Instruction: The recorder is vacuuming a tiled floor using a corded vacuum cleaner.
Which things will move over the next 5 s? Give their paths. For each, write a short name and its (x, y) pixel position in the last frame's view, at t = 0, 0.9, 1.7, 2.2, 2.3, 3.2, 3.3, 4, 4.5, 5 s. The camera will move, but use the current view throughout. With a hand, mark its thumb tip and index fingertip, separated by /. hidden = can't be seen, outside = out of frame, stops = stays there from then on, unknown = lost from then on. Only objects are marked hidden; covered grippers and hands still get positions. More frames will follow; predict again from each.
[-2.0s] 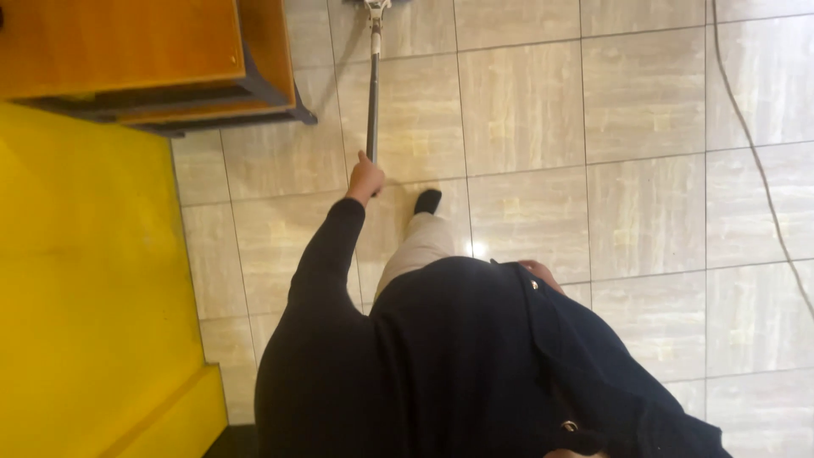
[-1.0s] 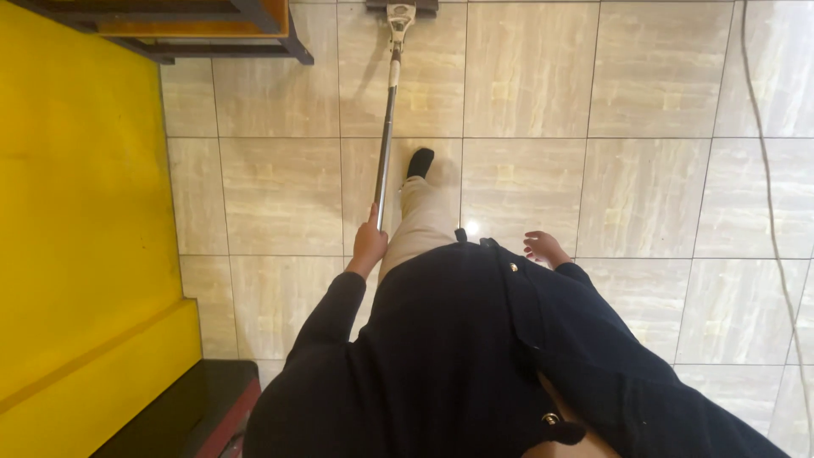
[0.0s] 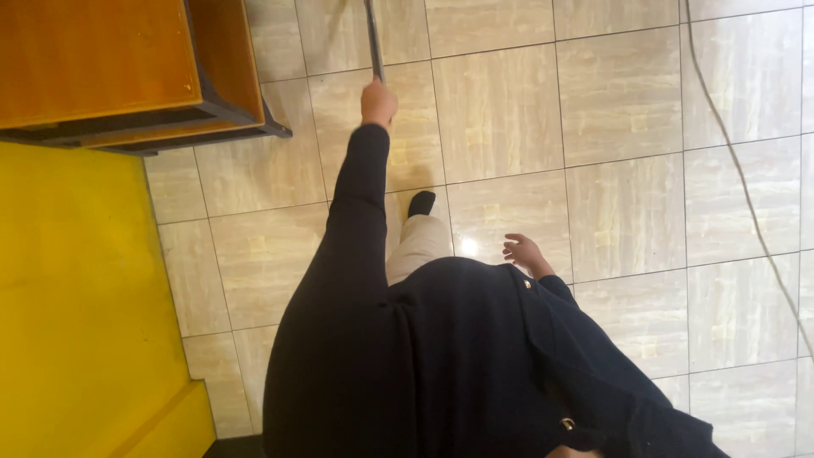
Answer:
sponge mop with long metal handle: (371, 23) (380, 111) (402, 46) (448, 130) (459, 125) (499, 52) (495, 56) (471, 142) (494, 103) (519, 53)
left hand: (384, 89)/(381, 82) (383, 208)/(372, 183) (416, 143)/(399, 116) (473, 232)/(480, 225) (462, 222)/(465, 217) (400, 237)/(398, 227) (401, 238)/(398, 232) (392, 244)/(389, 243) (400, 239)/(397, 238) (398, 236)/(395, 230)
right hand: (506, 244)/(505, 237) (508, 268)/(506, 262) (462, 173)/(459, 172) (467, 216)/(463, 213) (483, 213)/(481, 206) (493, 128)/(503, 126) (487, 146)/(498, 136) (489, 255)/(503, 231) (514, 195)/(523, 172) (527, 137)/(530, 122)

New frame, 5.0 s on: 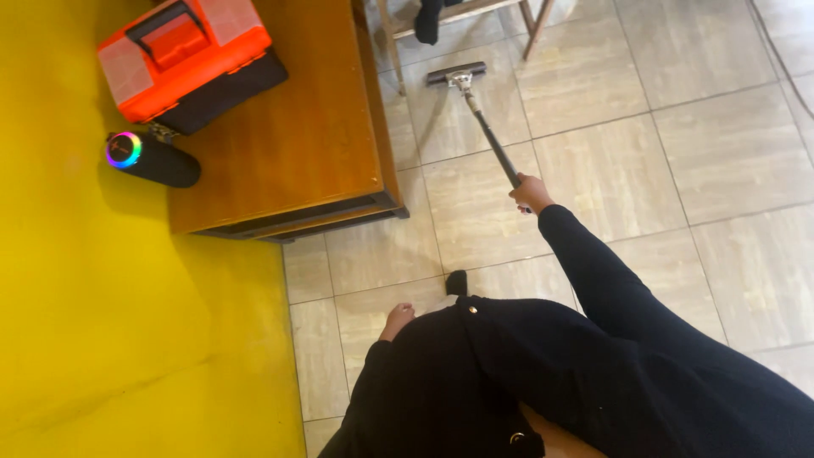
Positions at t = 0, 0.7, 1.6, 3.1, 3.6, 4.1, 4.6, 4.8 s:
sponge mop with long metal handle: (486, 129) (477, 154) (470, 165) (440, 171) (446, 141) (449, 120) (441, 189) (452, 195)
left hand: (412, 300)/(411, 295) (418, 317)/(421, 313) (413, 329)/(413, 336) (396, 295)/(397, 294) (399, 314)/(403, 309) (389, 322)/(390, 319) (400, 290)/(401, 288) (404, 292)/(405, 291)
right hand: (510, 195)/(512, 182) (508, 241)/(516, 214) (514, 251)/(517, 229) (481, 262)/(484, 236) (469, 207)/(478, 185) (473, 187)/(477, 167) (490, 289)/(496, 264) (499, 296)/(504, 271)

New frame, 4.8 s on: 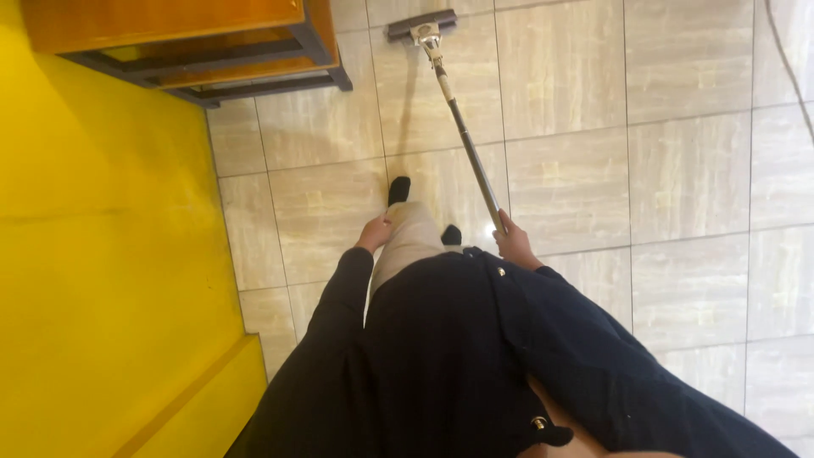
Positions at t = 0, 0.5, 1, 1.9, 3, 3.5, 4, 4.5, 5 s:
sponge mop with long metal handle: (459, 122) (470, 52) (470, 14) (432, 83) (449, 128) (447, 82) (453, 30) (415, 101) (422, 145)
left hand: (392, 221)/(392, 220) (385, 229)/(383, 227) (363, 232)/(361, 231) (368, 256)/(366, 256) (379, 230)/(377, 226) (366, 244)/(365, 240) (347, 263)/(344, 259) (370, 218)/(371, 215) (396, 203)/(395, 196)
right hand: (494, 232)/(501, 208) (496, 131)/(499, 115) (491, 102)/(499, 86) (463, 175)/(472, 149) (486, 237)/(493, 211) (468, 178)/(483, 152) (463, 98)/(470, 91) (459, 207)/(466, 182) (470, 255)/(474, 224)

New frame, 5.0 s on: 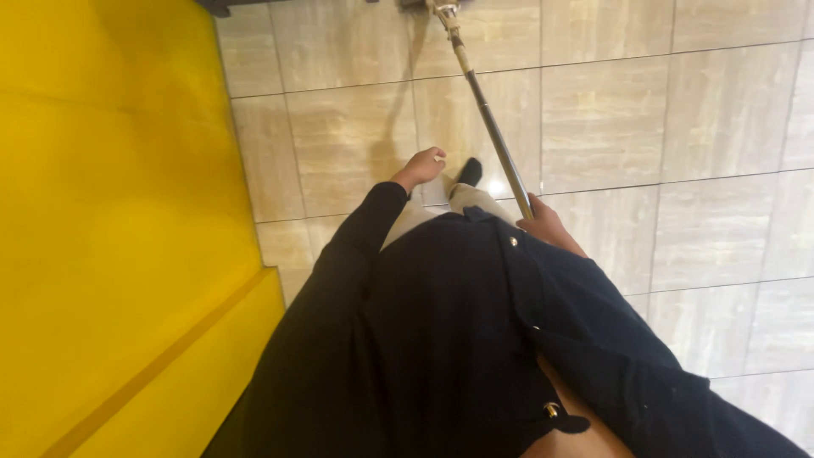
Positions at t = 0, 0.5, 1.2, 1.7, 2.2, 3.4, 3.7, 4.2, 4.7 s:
sponge mop with long metal handle: (480, 99) (518, 73) (463, 194) (472, 194) (516, 159) (472, 150) (490, 140) (506, 125) (475, 118)
left hand: (442, 160)/(440, 152) (345, 284)/(343, 286) (474, 275)/(498, 256) (497, 268)/(505, 261) (438, 250)/(436, 234) (491, 249)/(496, 250) (515, 243)/(511, 239) (530, 208)/(535, 221) (489, 215)/(494, 218)
right hand: (519, 221)/(526, 190) (526, 156)/(532, 148) (497, 298)/(498, 267) (519, 297)/(512, 268) (549, 250)/(546, 220) (494, 248)/(498, 225) (513, 237)/(518, 215) (516, 218)/(524, 197) (530, 244)/(514, 226)

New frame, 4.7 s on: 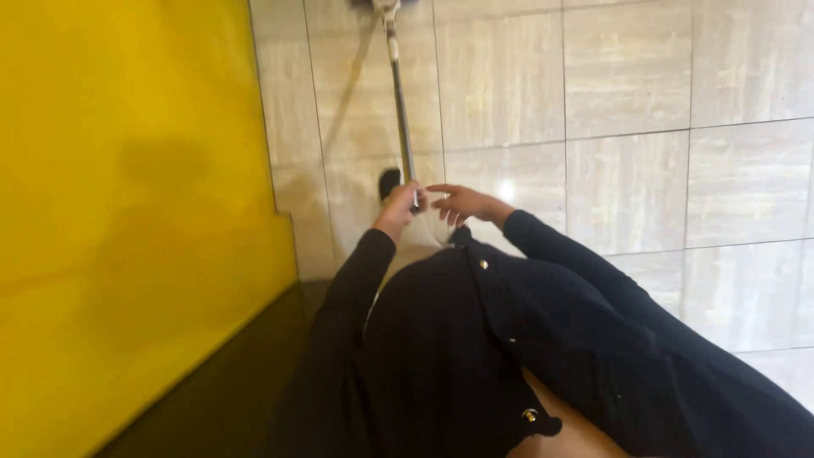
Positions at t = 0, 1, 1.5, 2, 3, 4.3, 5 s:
sponge mop with long metal handle: (398, 87) (350, 65) (352, 101) (350, 140) (322, 95) (331, 91) (339, 90)
left hand: (418, 182)/(424, 186) (356, 156)/(356, 163) (364, 198)/(363, 200) (352, 242)/(339, 221) (330, 204)/(319, 186) (329, 178)/(326, 193) (353, 174)/(353, 190)
right hand: (435, 205)/(428, 190) (476, 211)/(479, 205) (469, 201)/(470, 192) (490, 236)/(491, 230) (484, 197)/(486, 186) (474, 199)/(476, 192) (495, 232)/(498, 226)

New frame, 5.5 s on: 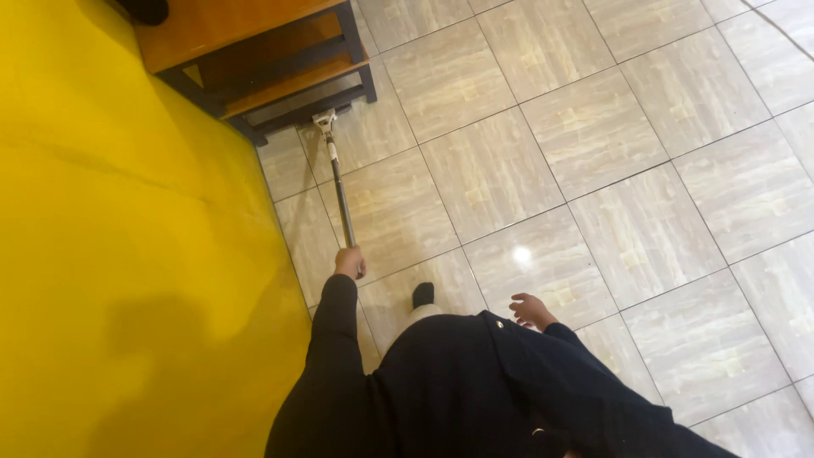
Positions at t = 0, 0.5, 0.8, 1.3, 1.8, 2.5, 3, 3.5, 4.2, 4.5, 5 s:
sponge mop with long metal handle: (337, 177) (350, 193) (351, 187) (340, 176) (326, 143) (342, 211) (334, 177) (330, 163) (339, 220) (329, 199) (319, 178)
left hand: (358, 243)/(361, 258) (372, 260)/(375, 275) (378, 266)/(384, 283) (370, 247)/(378, 264) (342, 199)/(348, 212) (367, 296)/(363, 312) (358, 244)/(360, 260) (348, 226)/(348, 239) (368, 306)/(365, 319) (359, 274)/(359, 291) (344, 245)/(348, 262)
right hand: (510, 305)/(511, 298) (513, 297)/(514, 288) (517, 280)/(518, 273) (515, 277)/(515, 271) (502, 286)/(503, 280) (517, 274)/(512, 269) (517, 279)/(515, 273) (505, 283)/(501, 276) (511, 273)/(505, 269) (515, 274)/(510, 270) (486, 264)/(483, 259)

